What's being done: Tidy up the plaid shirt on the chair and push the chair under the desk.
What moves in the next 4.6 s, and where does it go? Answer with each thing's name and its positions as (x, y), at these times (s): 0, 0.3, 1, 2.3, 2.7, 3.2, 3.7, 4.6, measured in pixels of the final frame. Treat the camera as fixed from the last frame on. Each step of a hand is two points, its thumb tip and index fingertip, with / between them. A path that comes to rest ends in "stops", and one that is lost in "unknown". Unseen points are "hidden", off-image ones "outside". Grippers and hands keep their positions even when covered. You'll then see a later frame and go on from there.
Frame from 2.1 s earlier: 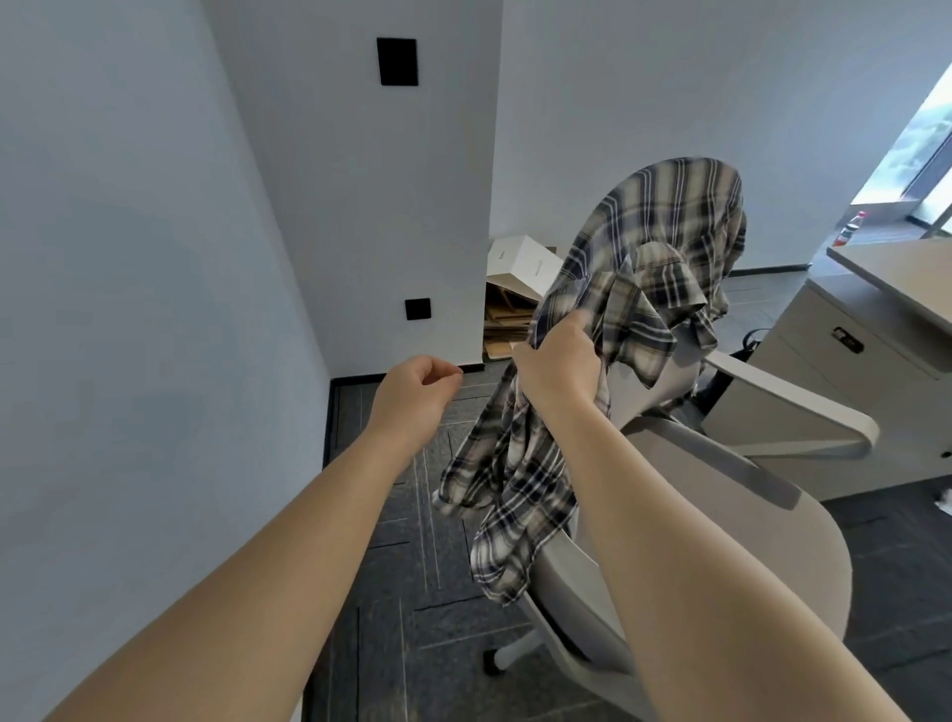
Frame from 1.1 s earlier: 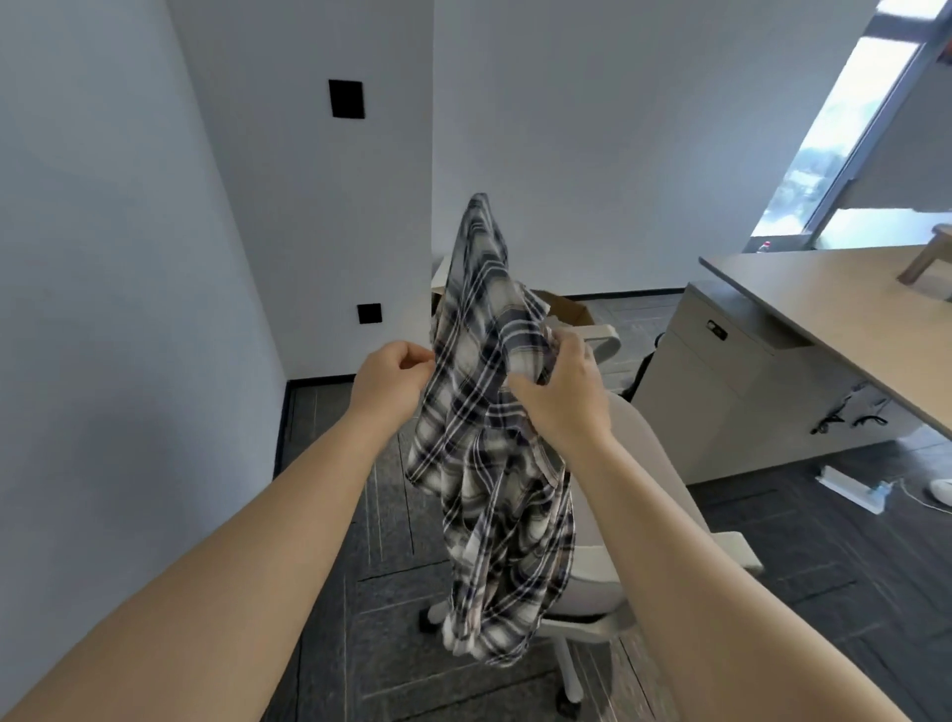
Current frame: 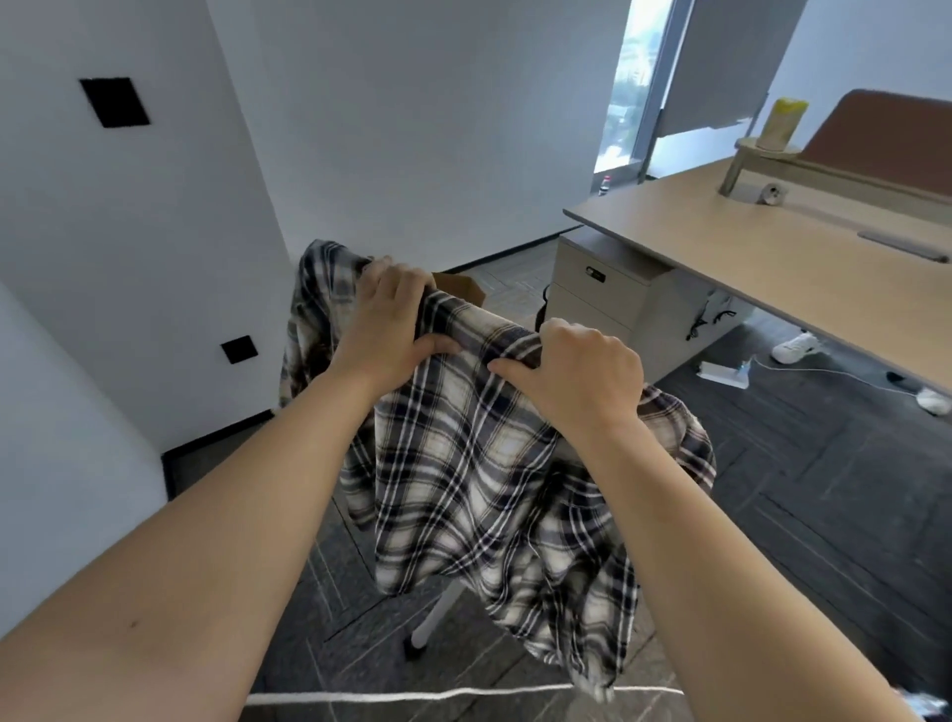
office chair draped with plaid shirt: (483, 439) (503, 449) (652, 460) (830, 367) (841, 330) (878, 297) (897, 273) (702, 396)
left hand: (459, 339)/(424, 287) (482, 347)/(446, 293) (686, 376)/(644, 311) (839, 303)/(803, 266) (875, 274)/(830, 246) (908, 244)/(863, 224) (924, 220)/(878, 208) outside
right hand: (483, 353)/(548, 353) (507, 359)/(575, 361) (706, 375)/(780, 364) (900, 325)/outside (905, 296)/outside (938, 271)/outside (948, 248)/outside outside

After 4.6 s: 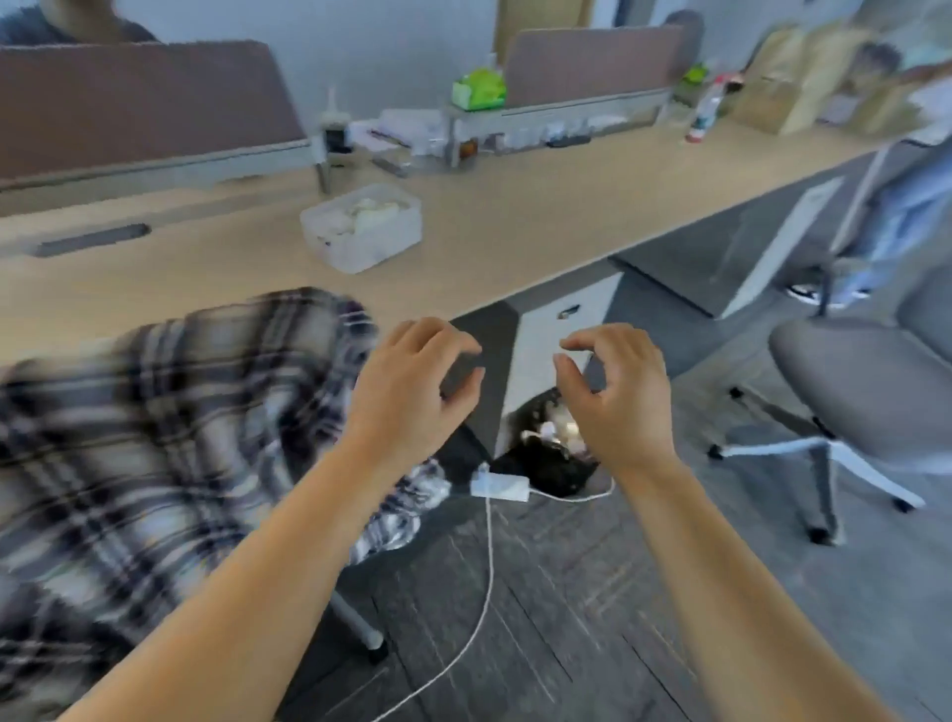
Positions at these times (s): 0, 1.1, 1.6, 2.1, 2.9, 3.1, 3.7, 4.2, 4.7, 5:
gray mesh office chair: (885, 372) (885, 372) (885, 372) (885, 372) (874, 360) (875, 365) (886, 370) (871, 381) (868, 377) (844, 367)
left hand: (473, 366)/(463, 362) outside outside outside outside outside outside outside outside outside
right hand: (557, 347)/(557, 347) outside outside outside outside outside outside outside outside outside

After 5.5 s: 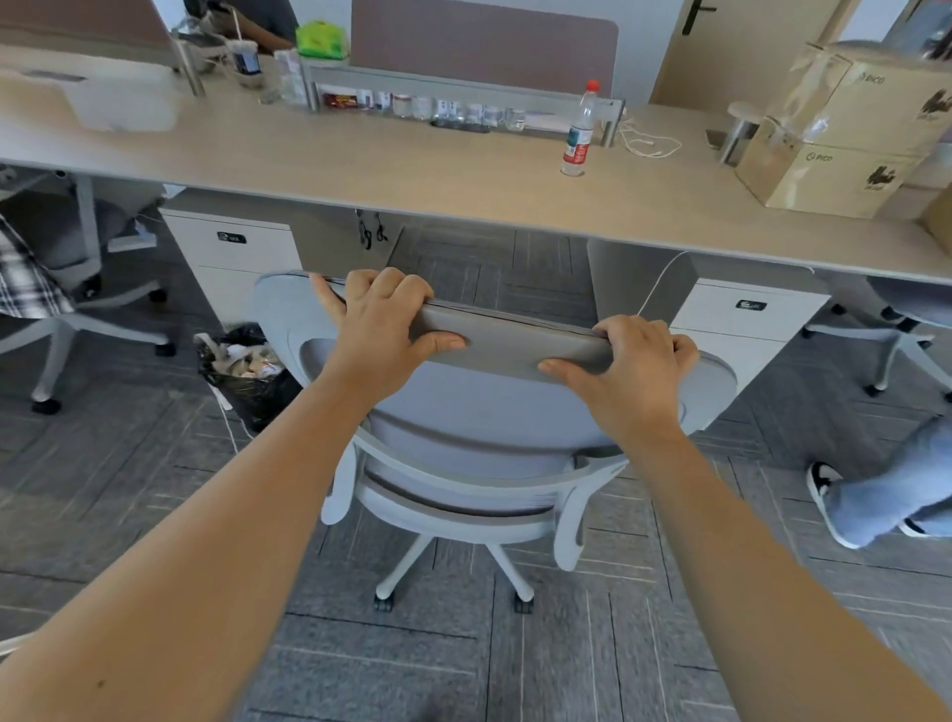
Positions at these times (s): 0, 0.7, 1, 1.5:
gray mesh office chair: (476, 424) (475, 338) (481, 312) (498, 288)
left hand: (471, 341)/(419, 306) (469, 201)/(435, 194) (483, 166)/(450, 162) (505, 142)/(480, 135)
right hand: (539, 353)/(587, 331) (519, 214)/(551, 208) (521, 181)/(551, 180) (539, 155)/(568, 155)

